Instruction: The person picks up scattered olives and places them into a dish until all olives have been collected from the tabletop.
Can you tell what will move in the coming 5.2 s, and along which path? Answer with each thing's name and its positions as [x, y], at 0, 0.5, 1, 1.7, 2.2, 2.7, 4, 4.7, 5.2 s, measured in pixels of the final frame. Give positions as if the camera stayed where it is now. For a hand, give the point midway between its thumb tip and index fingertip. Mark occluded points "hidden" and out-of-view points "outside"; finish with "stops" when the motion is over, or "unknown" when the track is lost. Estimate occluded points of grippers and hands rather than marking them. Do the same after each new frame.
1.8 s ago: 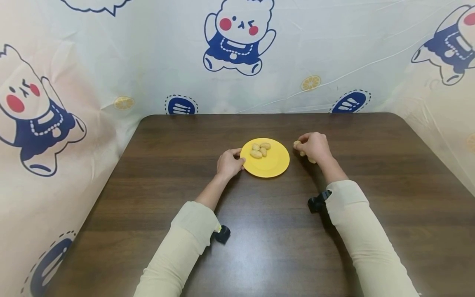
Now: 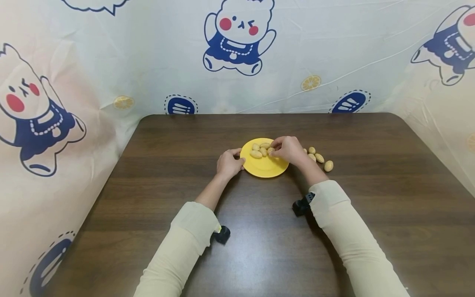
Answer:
right hand: [264, 151] [263, 152] [264, 152] [270, 144] [288, 140] [303, 143] [305, 149] [305, 145] [300, 145]

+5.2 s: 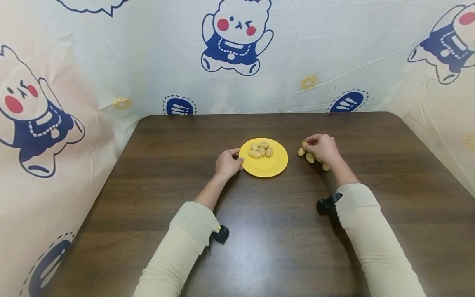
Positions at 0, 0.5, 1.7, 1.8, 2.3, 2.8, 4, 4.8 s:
pale yellow olive: [305, 144] [298, 146] [277, 149] [277, 150] stops
right hand: [299, 145] [291, 146] [271, 149] [270, 150] [268, 151] [269, 152] [281, 149] [292, 146]

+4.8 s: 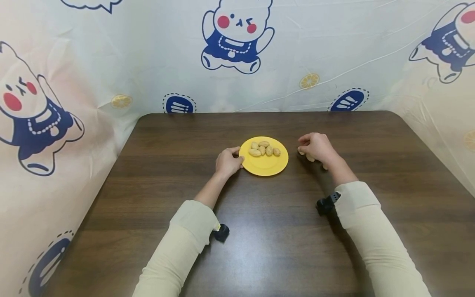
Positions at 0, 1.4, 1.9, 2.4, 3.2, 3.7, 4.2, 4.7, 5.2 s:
pale yellow olive: [301, 152] [300, 149] [298, 147] [290, 147] [263, 150] [257, 156] [255, 162] stops
right hand: [293, 145] [293, 149] [291, 147] [282, 146] [258, 151] [250, 157] [247, 162] stops

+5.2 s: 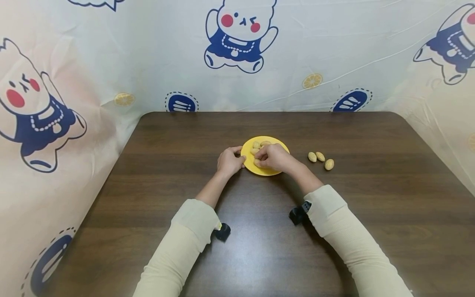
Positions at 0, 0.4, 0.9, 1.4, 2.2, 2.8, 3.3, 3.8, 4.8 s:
pale yellow olive: [329, 164] [329, 164] [329, 164] [329, 164] [328, 163] [327, 163] [326, 163] [325, 163] [321, 159]
right hand: [248, 162] [249, 162] [257, 160] [265, 159] [302, 156] [324, 160] [322, 163] [322, 165] [318, 162]

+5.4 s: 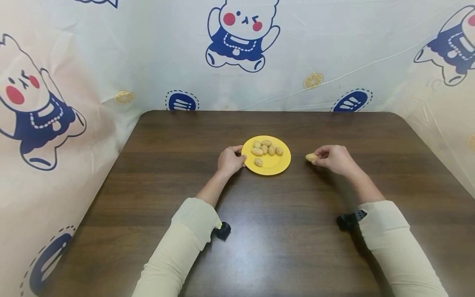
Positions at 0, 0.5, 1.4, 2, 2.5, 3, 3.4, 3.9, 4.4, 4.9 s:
pale yellow olive: [311, 157] [299, 157] [275, 158] [269, 163] stops
right hand: [308, 160] [295, 160] [271, 160] [264, 163] [265, 164] [264, 163] [265, 162] [266, 160] [270, 159] [284, 150]

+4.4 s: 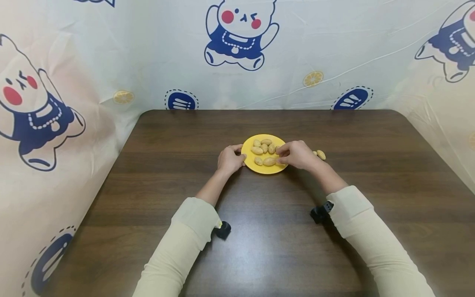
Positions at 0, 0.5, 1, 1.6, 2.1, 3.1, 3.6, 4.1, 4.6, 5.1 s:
pale yellow olive: [321, 154] [321, 154] [321, 154] [321, 154] [320, 154] [322, 154] [321, 151] [319, 147] [306, 146] [291, 147]
right hand: [270, 158] [283, 149] [298, 146] [314, 150] [314, 154] [315, 154] [316, 151] [313, 148] [301, 147] [284, 147]

